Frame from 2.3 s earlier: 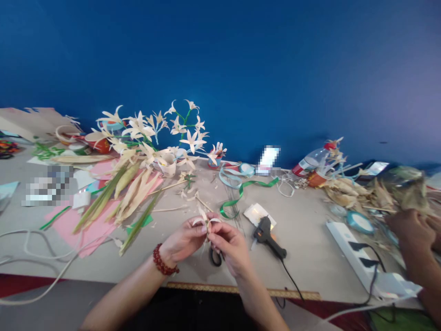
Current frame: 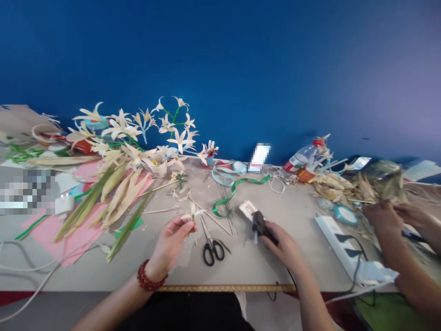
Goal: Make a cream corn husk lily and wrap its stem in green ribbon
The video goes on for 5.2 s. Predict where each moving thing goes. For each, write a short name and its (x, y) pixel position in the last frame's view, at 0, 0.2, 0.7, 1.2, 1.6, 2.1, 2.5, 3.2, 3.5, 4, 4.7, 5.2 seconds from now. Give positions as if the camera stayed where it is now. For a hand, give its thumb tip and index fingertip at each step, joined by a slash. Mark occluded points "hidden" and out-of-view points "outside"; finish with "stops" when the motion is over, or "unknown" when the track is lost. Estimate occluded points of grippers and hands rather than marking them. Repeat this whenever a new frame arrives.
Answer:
cream corn husk lily: (193, 216) (199, 216) (202, 213) (201, 215) (202, 216) (202, 216) (202, 216) (198, 215) (170, 206) (164, 208) (158, 212) (182, 213)
black hot glue gun: (260, 225) (266, 222) (279, 238) (225, 248) (224, 246) (224, 247) (223, 248) (239, 244) (263, 226) (256, 232) stops
small corn husk petal: hidden hidden hidden hidden hidden hidden hidden hidden hidden hidden (180, 195) (209, 215)
left hand: (193, 223)/(191, 223) (197, 223)/(196, 224) (200, 221)/(199, 224) (200, 224)/(199, 229) (200, 225)/(199, 230) (200, 225)/(199, 231) (200, 226)/(198, 231) (194, 225)/(193, 229) (168, 216)/(167, 221) (164, 218)/(162, 222) (158, 221)/(157, 225) (182, 222)/(180, 228)
right hand: (265, 237)/(263, 228) (270, 231)/(267, 225) (271, 243)/(261, 239) (222, 254)/(221, 252) (221, 252)/(220, 251) (222, 252)/(221, 254) (222, 253)/(220, 255) (235, 246)/(235, 240) (264, 233)/(267, 227) (218, 214)/(218, 213) (187, 198)/(185, 199) (213, 214)/(215, 214)

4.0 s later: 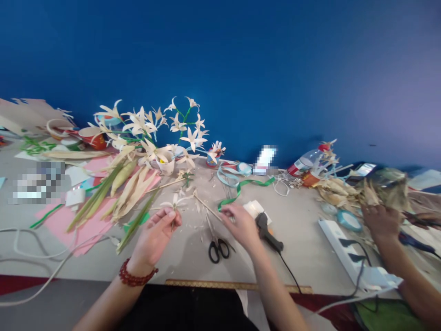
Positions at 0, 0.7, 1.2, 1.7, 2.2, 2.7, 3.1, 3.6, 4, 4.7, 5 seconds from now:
cream corn husk lily: (175, 203) (169, 207) (193, 209) (205, 214) (207, 213) (207, 213) (207, 212) (208, 219) (207, 222) stops
small corn husk petal: hidden (187, 193) (218, 211) (211, 214) (211, 212) hidden hidden hidden hidden hidden hidden
left hand: (175, 213)/(172, 217) (169, 216)/(168, 220) (192, 218)/(190, 223) (204, 222)/(203, 225) (204, 221)/(204, 223) (205, 221)/(204, 224) (205, 221)/(204, 224) (205, 227)/(203, 230) (206, 229)/(204, 231) stops
right hand: (224, 213)/(224, 212) (193, 196)/(191, 196) (222, 211)/(224, 211) (216, 218)/(215, 218) (215, 216)/(213, 216) (216, 215)/(214, 215) (214, 216)/(213, 215) (214, 227)/(213, 229) stops

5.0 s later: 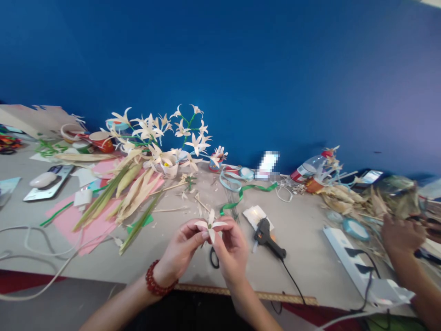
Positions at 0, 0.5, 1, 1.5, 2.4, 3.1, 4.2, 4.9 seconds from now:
cream corn husk lily: (210, 225) (210, 233) (207, 219) (206, 215) (207, 222) (205, 222) (205, 224) (202, 218)
left hand: (209, 233)/(206, 234) (207, 236)/(204, 241) (206, 227)/(204, 226) (205, 224)/(201, 222) (206, 230)/(204, 232) (206, 229)/(205, 232) (205, 231)/(207, 231) (201, 224)/(199, 231)

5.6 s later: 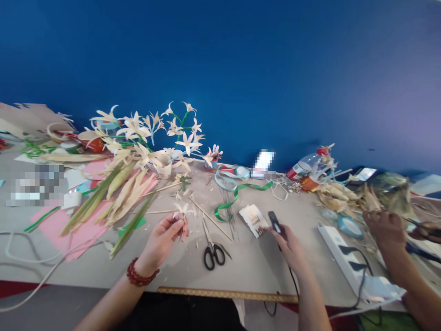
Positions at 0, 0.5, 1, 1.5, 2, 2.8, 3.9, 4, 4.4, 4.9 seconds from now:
cream corn husk lily: (183, 211) (199, 216) (199, 217) (198, 218) (198, 217) (199, 217) (149, 203) (152, 205) (159, 214) (181, 205)
black hot glue gun: (276, 225) (248, 250) (220, 252) (218, 253) (217, 253) (213, 254) (247, 237) (241, 243) stops
small corn husk petal: hidden hidden hidden hidden hidden hidden hidden hidden (186, 189) (195, 208)
left hand: (184, 221)/(181, 223) (199, 225)/(195, 229) (199, 228)/(196, 232) (199, 228)/(196, 232) (199, 227)/(195, 232) (198, 227)/(195, 231) (149, 214)/(148, 217) (153, 215)/(151, 219) (157, 223)/(156, 227) (180, 215)/(179, 218)
right hand: (275, 232)/(274, 227) (242, 260)/(236, 249) (223, 263)/(218, 254) (221, 261)/(218, 256) (221, 260)/(218, 257) (218, 262)/(216, 257) (259, 241)/(260, 232) (244, 226)/(243, 222) (188, 191)/(188, 190) (201, 210)/(202, 209)

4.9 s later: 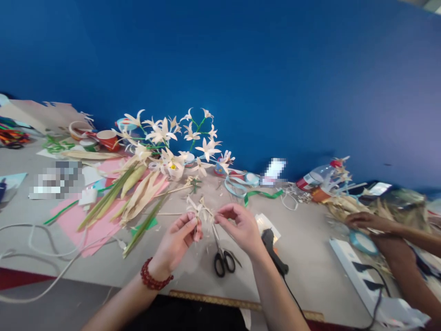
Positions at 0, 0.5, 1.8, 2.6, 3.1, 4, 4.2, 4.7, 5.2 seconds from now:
cream corn husk lily: (198, 209) (215, 222) (214, 224) (217, 227) stops
small corn husk petal: (211, 213) (227, 225) (220, 223) (222, 223) hidden hidden hidden hidden hidden
left hand: (197, 219)/(196, 222) (216, 231)/(214, 234) (217, 230)/(216, 236) (218, 234)/(214, 238) (216, 234)/(214, 238) (218, 235)/(214, 239) stops
right hand: (217, 215)/(218, 214) (238, 230)/(234, 231) (228, 222)/(225, 226) (230, 232)/(228, 226) (229, 231)/(226, 234) (232, 234)/(232, 216) stops

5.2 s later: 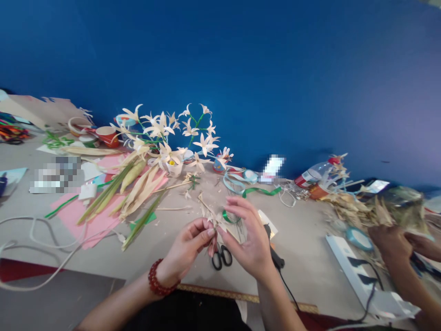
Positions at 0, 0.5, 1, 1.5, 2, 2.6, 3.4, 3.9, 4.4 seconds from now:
cream corn husk lily: (215, 222) (215, 223) (210, 231) (204, 229) (198, 205) (206, 209) (201, 206) (204, 210) (206, 213)
green ribbon: (245, 193) (245, 193) (245, 193) (245, 193) (245, 193) (245, 193) (245, 193) (246, 197) (241, 213)
left hand: (215, 229)/(210, 235) (212, 228)/(209, 234) (205, 229)/(207, 235) (198, 227)/(201, 229) (196, 212)/(196, 212) (205, 218)/(202, 218) (202, 216)/(201, 218) (202, 217)/(200, 220) (204, 221)/(201, 222)
right hand: (226, 228)/(225, 210) (226, 233)/(228, 212) (234, 234)/(227, 232) (223, 235)/(222, 241) (222, 231)/(218, 230) (207, 246)/(206, 252) (243, 231)/(237, 226) (244, 218)/(240, 217) (238, 233)/(233, 225)

